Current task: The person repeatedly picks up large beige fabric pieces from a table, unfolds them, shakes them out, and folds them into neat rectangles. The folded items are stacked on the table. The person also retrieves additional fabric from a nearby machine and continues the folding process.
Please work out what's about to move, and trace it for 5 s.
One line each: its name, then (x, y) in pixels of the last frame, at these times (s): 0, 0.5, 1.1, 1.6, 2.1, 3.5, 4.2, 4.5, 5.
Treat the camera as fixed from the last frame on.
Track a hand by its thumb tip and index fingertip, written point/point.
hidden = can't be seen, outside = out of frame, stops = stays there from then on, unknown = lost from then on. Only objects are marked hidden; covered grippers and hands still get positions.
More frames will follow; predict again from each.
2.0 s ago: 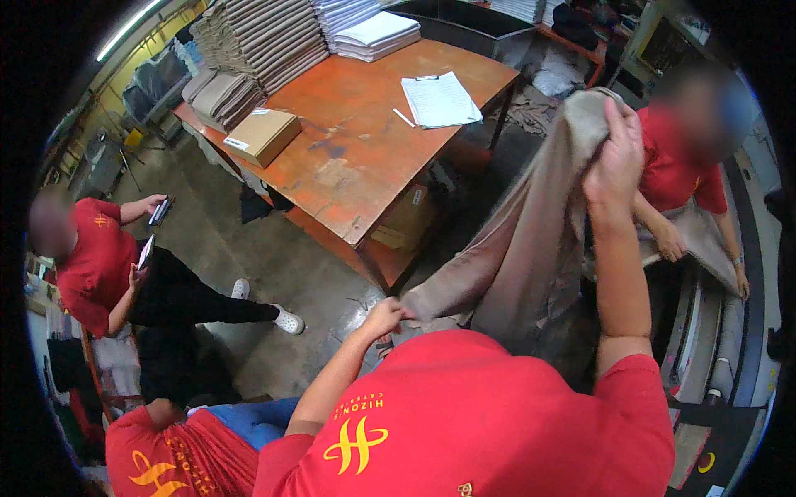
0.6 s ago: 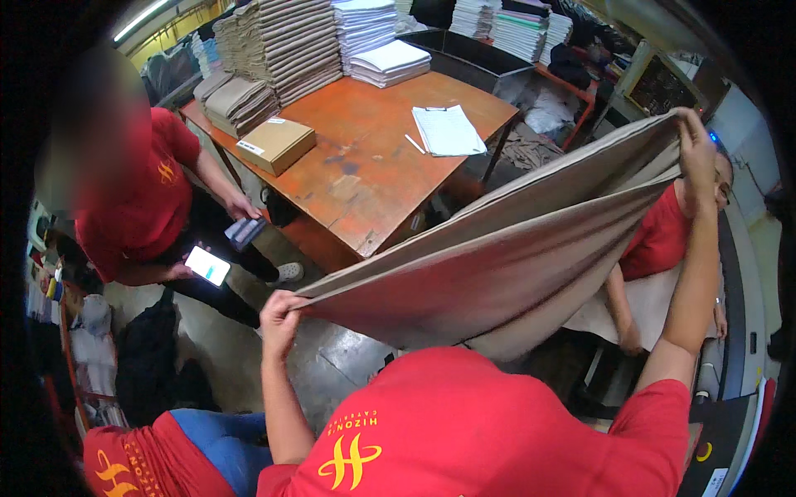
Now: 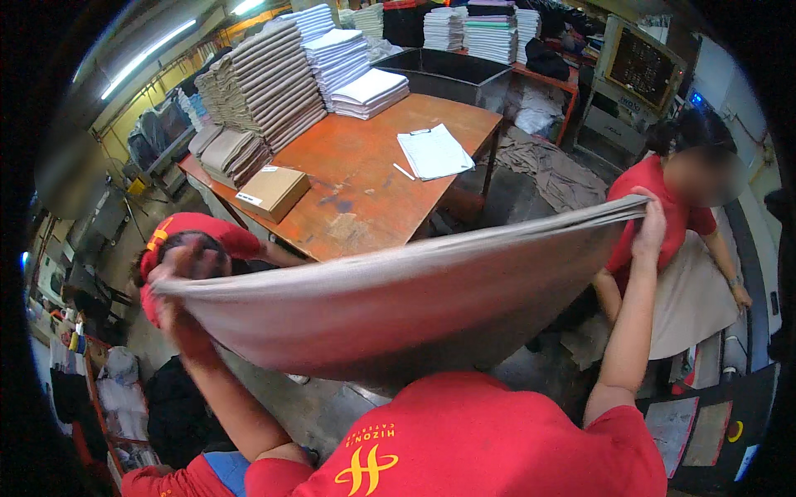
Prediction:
beige tablecloth: (404, 304) (405, 296) (454, 320) (468, 337) (517, 311) (409, 274) (308, 296) (237, 267) (270, 248)
left hand: (179, 279)/(188, 261) (204, 259)/(205, 248) (418, 215)/(425, 213) (485, 264)/(494, 253) (506, 274)/(520, 265) (170, 256)/(164, 231) (135, 250)/(137, 236) (76, 240)/(80, 217) (157, 170)/(163, 163)
right hand: (635, 202)/(627, 191) (618, 221)/(610, 218) (468, 191)/(457, 194) (501, 284)/(504, 264) (528, 309)/(536, 308) (544, 167)/(549, 150) (374, 183)/(378, 166) (352, 76)/(351, 56) (348, 114)/(334, 99)

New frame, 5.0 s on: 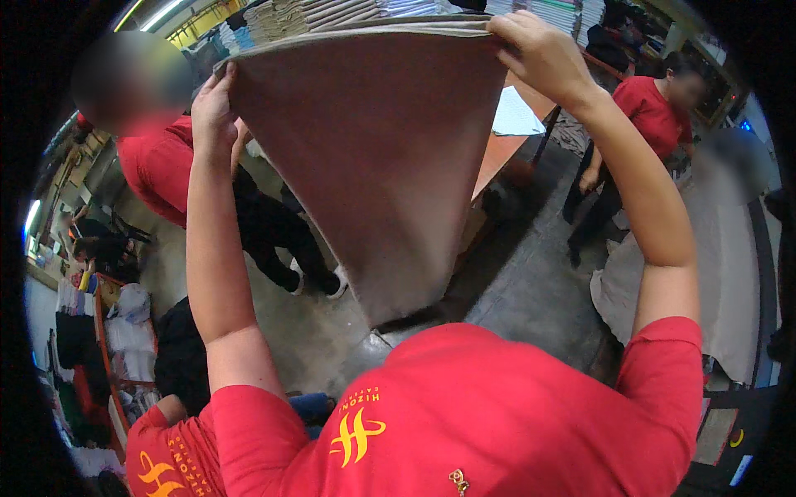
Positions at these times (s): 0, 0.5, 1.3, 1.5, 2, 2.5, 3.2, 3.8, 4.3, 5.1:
beige tablecloth: (373, 162) (386, 80) (411, 124) (409, 123) (417, 126) (410, 116) (403, 62) (428, 58) (432, 88) (416, 135)
white pen: (477, 123) (477, 123) (477, 123) (475, 125) (501, 124) (524, 123) stops
left hand: (230, 65)/(237, 60) outside (394, 72)/(399, 72) (394, 79)/(399, 77) (397, 88)/(401, 87) (398, 70)/(400, 70) (369, 2)/outside outside (412, 3)/(410, 6) (343, 160)/(336, 147)
right hand: (501, 46)/(495, 27) outside (505, 119)/(505, 122) (479, 137)/(482, 134) (496, 123)/(502, 122) (413, 101)/(423, 96) (470, 96)/(481, 91) outside (503, 19)/(506, 17) (428, 205)/(439, 193)

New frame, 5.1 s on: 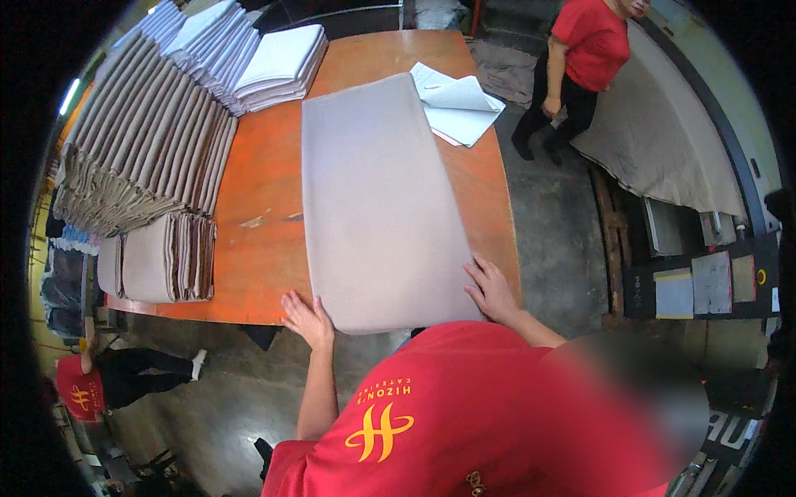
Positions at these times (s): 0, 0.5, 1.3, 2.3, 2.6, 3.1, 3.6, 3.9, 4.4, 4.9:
beige tablecloth: (379, 211) (386, 237) (383, 270) (246, 156) (169, 78) (333, 221) (324, 235) (333, 248) (328, 232) (336, 227)
left hand: (319, 301)/(295, 293) (331, 316)/(321, 317) (319, 342)/(326, 339) unknown
right hand: (469, 288)/(468, 267) (467, 293)/(479, 287) (468, 321)/(462, 310) unknown

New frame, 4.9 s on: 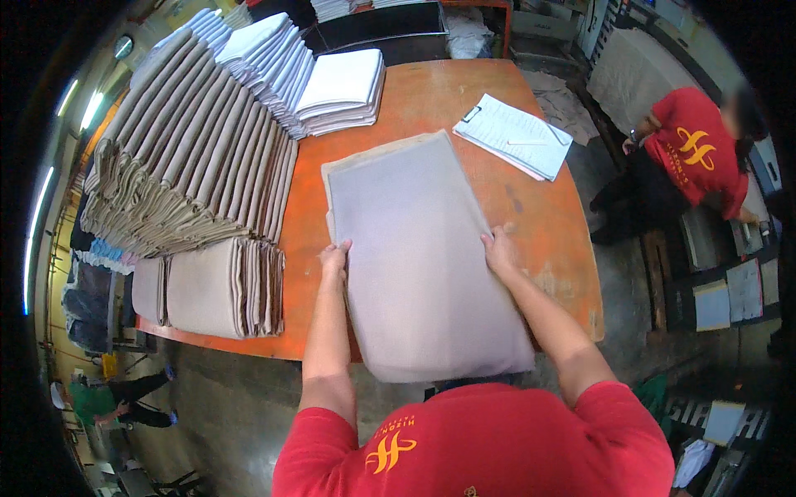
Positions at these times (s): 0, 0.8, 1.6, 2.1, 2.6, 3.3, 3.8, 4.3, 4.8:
beige tablecloth: (423, 261) (406, 249) (397, 207) (411, 210) (423, 252) (430, 260) (431, 262) (435, 277) (438, 320)
left hand: (351, 242)/(349, 242) (338, 239)/(325, 244) (289, 151)/(267, 154) (318, 253)/(296, 241) (359, 303)/(350, 305) (359, 328)/(353, 327) (366, 330)/(353, 336) (347, 345)/(349, 339) (328, 286)/(339, 291)
right hand: (484, 237)/(493, 234) (446, 190)/(455, 185) (462, 112)/(455, 115) (512, 231)/(513, 241) (506, 284)/(516, 289) (489, 225)/(499, 219) (509, 295)/(521, 274) (517, 340)/(516, 312) (518, 285)/(520, 276)

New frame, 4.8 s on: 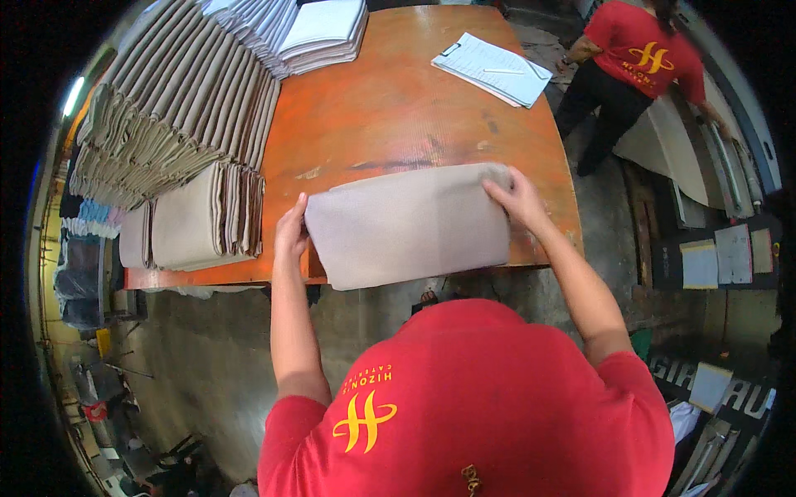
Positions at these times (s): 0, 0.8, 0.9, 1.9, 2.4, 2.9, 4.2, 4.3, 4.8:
beige tablecloth: (410, 226) (420, 226) (419, 226) (396, 228) (142, 265) (79, 277) (144, 233) (144, 233) (143, 227)
left hand: (303, 199)/(315, 206) (349, 228)/(326, 224) (349, 229)/(324, 222) (341, 252)/(337, 240) (128, 283)/(119, 275) (60, 285)/(54, 282) (135, 212)/(133, 205) (134, 212)/(133, 204) (170, 312)/(165, 315)
right hand: (490, 189)/(493, 184) (490, 238)/(505, 221) (490, 235)/(507, 215) (464, 184)/(475, 168) (206, 209)/(206, 172) (107, 222)/(109, 205) (147, 230)/(151, 209) (148, 229)/(152, 208) (150, 261)/(149, 241)

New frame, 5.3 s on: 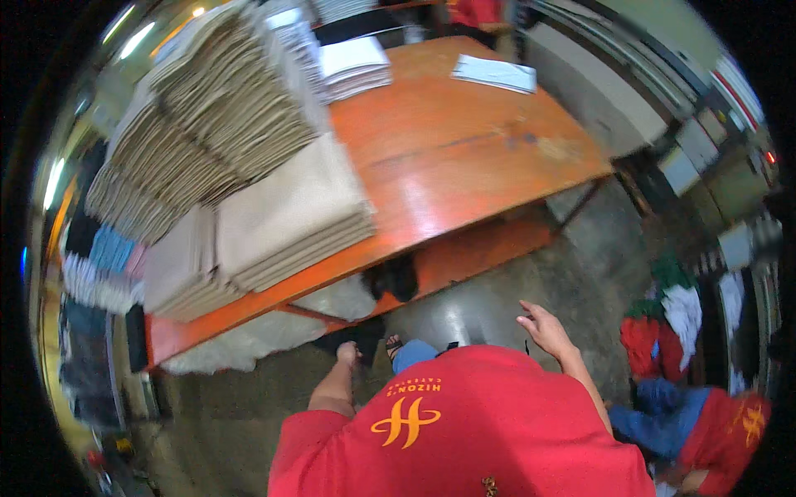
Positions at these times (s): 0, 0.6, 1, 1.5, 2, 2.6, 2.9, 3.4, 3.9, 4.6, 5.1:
left hand: (352, 338)/(359, 345) (532, 284)/(520, 293) (601, 221)/(595, 234) (631, 170)/(626, 180) (621, 148)/(618, 156) (628, 128)/(626, 130) (621, 125)/(619, 128) (629, 116)/(618, 108) (655, 83)/(651, 76) (613, 111)/(601, 99) (634, 95)/(634, 93)
right hand: (518, 319)/(521, 302) (607, 330)/(611, 325) (623, 316)/(622, 317) (663, 250)/(659, 253) (650, 167)/(645, 167) (637, 161)/(637, 169) (633, 158)/(631, 164) (626, 113)/(621, 112) (633, 101)/(627, 96) (639, 77)/(629, 77) (645, 114)/(635, 105)

